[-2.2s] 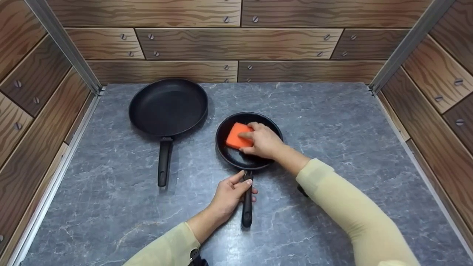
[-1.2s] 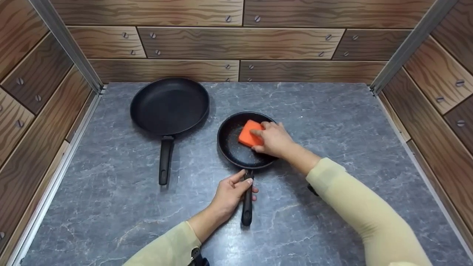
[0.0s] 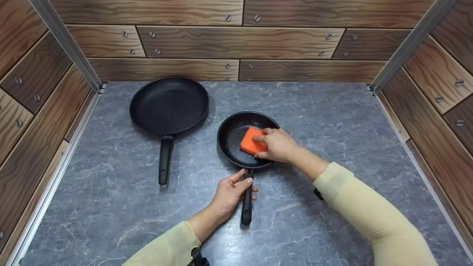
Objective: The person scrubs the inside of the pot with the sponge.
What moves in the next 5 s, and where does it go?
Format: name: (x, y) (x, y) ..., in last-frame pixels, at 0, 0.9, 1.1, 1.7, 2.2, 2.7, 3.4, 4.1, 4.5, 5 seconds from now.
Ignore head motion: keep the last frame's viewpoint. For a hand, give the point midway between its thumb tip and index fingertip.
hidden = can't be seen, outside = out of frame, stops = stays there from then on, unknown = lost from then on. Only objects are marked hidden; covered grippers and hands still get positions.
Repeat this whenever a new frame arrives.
orange sponge: (253, 142) (252, 148) (250, 149) (244, 149) (241, 146) (240, 142) (256, 132) (302, 133) (314, 143) (321, 150)
right hand: (260, 150) (258, 156) (256, 157) (251, 157) (248, 153) (246, 149) (261, 140) (305, 141) (316, 150) (324, 156)

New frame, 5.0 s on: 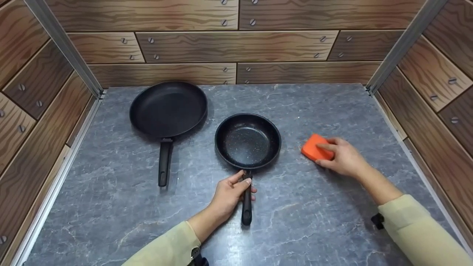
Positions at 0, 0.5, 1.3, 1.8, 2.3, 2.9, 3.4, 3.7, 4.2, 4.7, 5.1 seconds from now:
small black speckled pan: (248, 144) (248, 144) (247, 144) (247, 144) (247, 143) (251, 139) (261, 129) (268, 123) (277, 115) (281, 109) (283, 107)
left hand: (254, 177) (253, 177) (235, 168) (234, 169) (240, 176) (244, 170) (255, 158) (263, 152) (272, 142) unknown
right hand: (322, 156) (321, 156) (297, 156) (281, 169) (276, 178) (280, 169) (291, 155) (297, 148) (305, 138) (309, 130) (310, 126)

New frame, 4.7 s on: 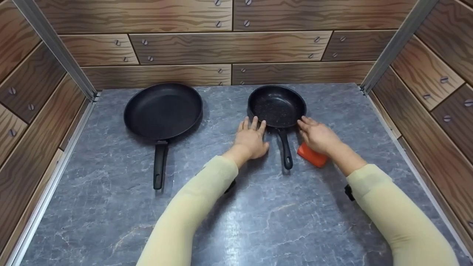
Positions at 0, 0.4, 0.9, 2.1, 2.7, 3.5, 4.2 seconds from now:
right hand: (305, 130) (305, 126) (305, 125) (245, 118) (209, 127) (197, 136) (204, 139)

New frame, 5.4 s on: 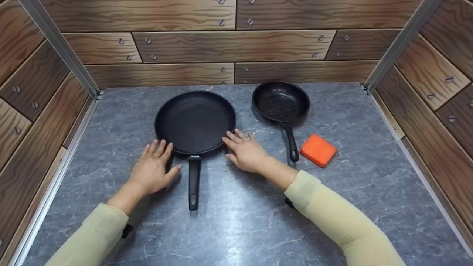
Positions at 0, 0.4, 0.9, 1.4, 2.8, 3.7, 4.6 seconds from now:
orange sponge: (318, 150) (318, 150) (318, 150) (318, 150) (318, 150) (316, 150) (318, 139)
large black frying pan: (195, 125) (203, 130) (209, 136) (212, 140) stops
right hand: (232, 150) (240, 155) (246, 163) (250, 169) (308, 138) (317, 151) (322, 143)

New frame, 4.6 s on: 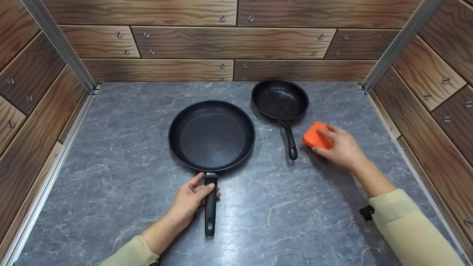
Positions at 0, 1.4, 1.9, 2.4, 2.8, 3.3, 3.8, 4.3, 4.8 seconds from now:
orange sponge: (318, 137) (238, 136) (237, 144) (237, 146) (234, 149) (228, 153) (223, 156) (216, 158) (209, 159)
right hand: (321, 142) (243, 144) (242, 151) (246, 153) (242, 156) (236, 161) (231, 163) (224, 165) (218, 165)

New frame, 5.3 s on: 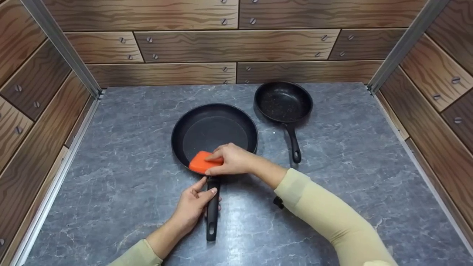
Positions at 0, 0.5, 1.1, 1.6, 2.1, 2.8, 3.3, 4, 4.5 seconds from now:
orange sponge: (205, 163) (196, 162) (190, 158) (184, 150) (181, 143) (180, 137) (181, 137) (185, 129) (188, 127)
right hand: (213, 168) (205, 168) (198, 163) (192, 157) (188, 149) (188, 143) (189, 145) (194, 139) (199, 138)

